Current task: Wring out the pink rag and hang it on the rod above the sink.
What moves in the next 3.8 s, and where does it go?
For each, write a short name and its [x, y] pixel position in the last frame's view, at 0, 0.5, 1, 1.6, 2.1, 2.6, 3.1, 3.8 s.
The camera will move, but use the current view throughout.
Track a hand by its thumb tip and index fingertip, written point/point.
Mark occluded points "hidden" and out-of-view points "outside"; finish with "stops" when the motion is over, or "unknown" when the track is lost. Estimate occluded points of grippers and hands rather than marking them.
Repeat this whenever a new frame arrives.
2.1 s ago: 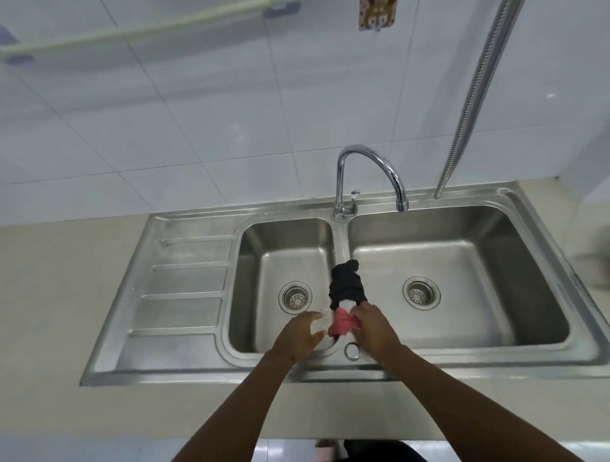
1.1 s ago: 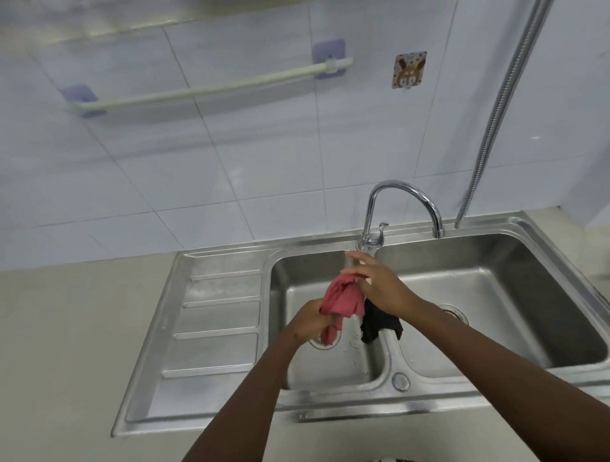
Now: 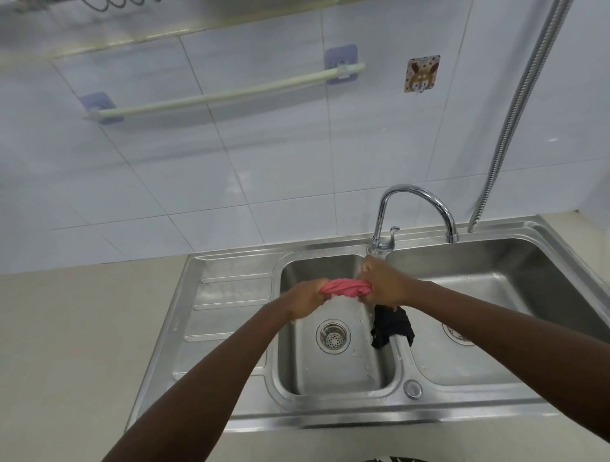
pink rag: [346, 288] [343, 278] [353, 274] [344, 271] [344, 282] [345, 285] [344, 296] [344, 309]
left hand: [331, 292]/[330, 294] [337, 284]/[328, 289] [332, 277]/[327, 279] [328, 275]/[323, 277] [328, 285]/[320, 285] [310, 280]/[317, 279] [314, 262]/[314, 270] [295, 293]/[301, 297]
right hand: [359, 298]/[365, 294] [359, 290]/[361, 276] [362, 286]/[364, 277] [356, 277]/[363, 276] [350, 297]/[358, 293] [364, 272]/[359, 273] [351, 264]/[363, 270] [369, 281]/[378, 289]

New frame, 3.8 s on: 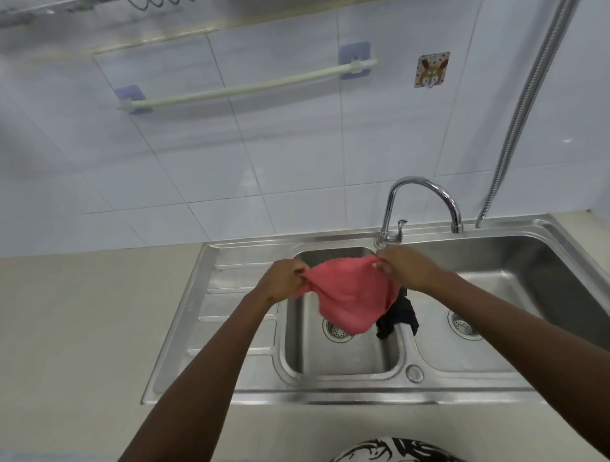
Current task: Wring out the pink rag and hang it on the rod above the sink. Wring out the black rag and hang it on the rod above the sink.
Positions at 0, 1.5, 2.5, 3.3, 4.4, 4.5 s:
pink rag: [351, 291] [262, 123] [242, 126] [213, 128] [207, 121] [207, 121]
black rag: [400, 313] [400, 313] [400, 313] [400, 313] [400, 313] [394, 302]
left hand: [305, 274]/[310, 278] [193, 98]/[203, 88] [150, 111]/[171, 96] [126, 125]/[142, 102] [355, 283]/[348, 266] [367, 305]/[359, 288]
right hand: [375, 265]/[383, 273] [303, 71]/[295, 76] [268, 74]/[271, 87] [242, 94]/[242, 83] [391, 288]/[391, 272] [402, 311]/[401, 298]

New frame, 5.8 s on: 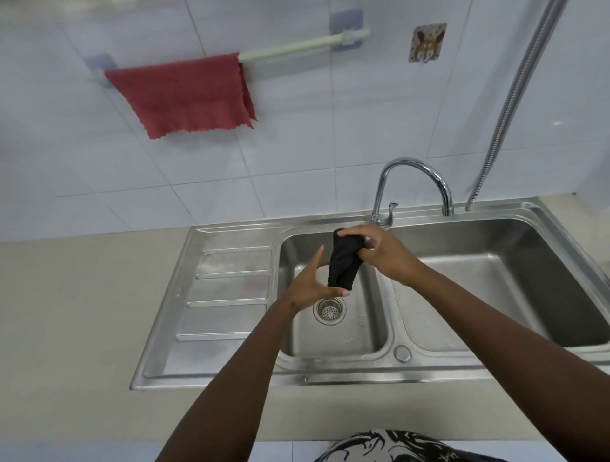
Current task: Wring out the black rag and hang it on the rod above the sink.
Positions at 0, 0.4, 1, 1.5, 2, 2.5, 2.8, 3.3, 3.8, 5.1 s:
black rag: [345, 259] [348, 275] [345, 273] [343, 258] [343, 252] [348, 244] [342, 237] [345, 233] [345, 232] [339, 241]
left hand: [349, 295]/[323, 250] [333, 282]/[335, 280] [337, 273]/[336, 271] [326, 263]/[326, 267] [333, 252]/[327, 262] [326, 247]/[331, 243] [332, 239]/[327, 253] [333, 238]/[332, 240] [333, 238]/[331, 243] [326, 244]/[319, 238]
right hand: [364, 254]/[341, 235] [365, 276]/[370, 263] [353, 295]/[354, 262] [367, 266]/[357, 248] [361, 265]/[353, 245] [357, 258]/[367, 260] [365, 239]/[348, 223] [352, 245]/[357, 243] [355, 245]/[357, 230] [344, 255]/[356, 251]

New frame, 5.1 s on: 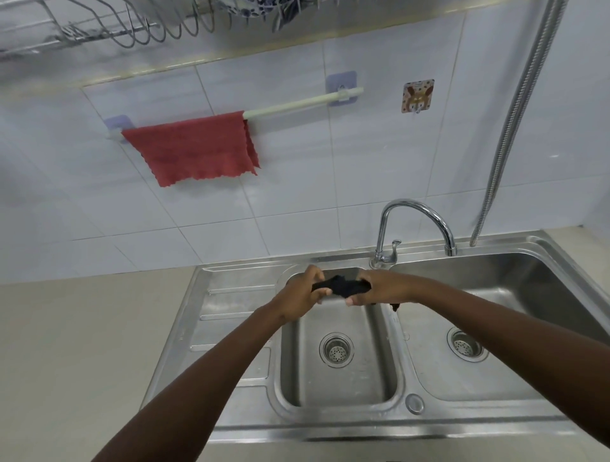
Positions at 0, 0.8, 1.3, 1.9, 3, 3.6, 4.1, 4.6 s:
black rag: [342, 286] [337, 305] [339, 297] [338, 290] [278, 162] [276, 139] stops
left hand: [329, 288]/[323, 282] [310, 284]/[310, 293] [281, 273]/[289, 273] [283, 264]/[295, 259] [184, 123]/[195, 123] [218, 115]/[229, 117] [221, 108]/[223, 122] [207, 127]/[216, 127]
right hand: [348, 300]/[359, 295] [363, 278]/[357, 279] [383, 266]/[380, 268] [378, 253]/[381, 260] [342, 96]/[336, 94] [309, 93]/[319, 97] [303, 102]/[321, 104] [325, 95]/[332, 96]

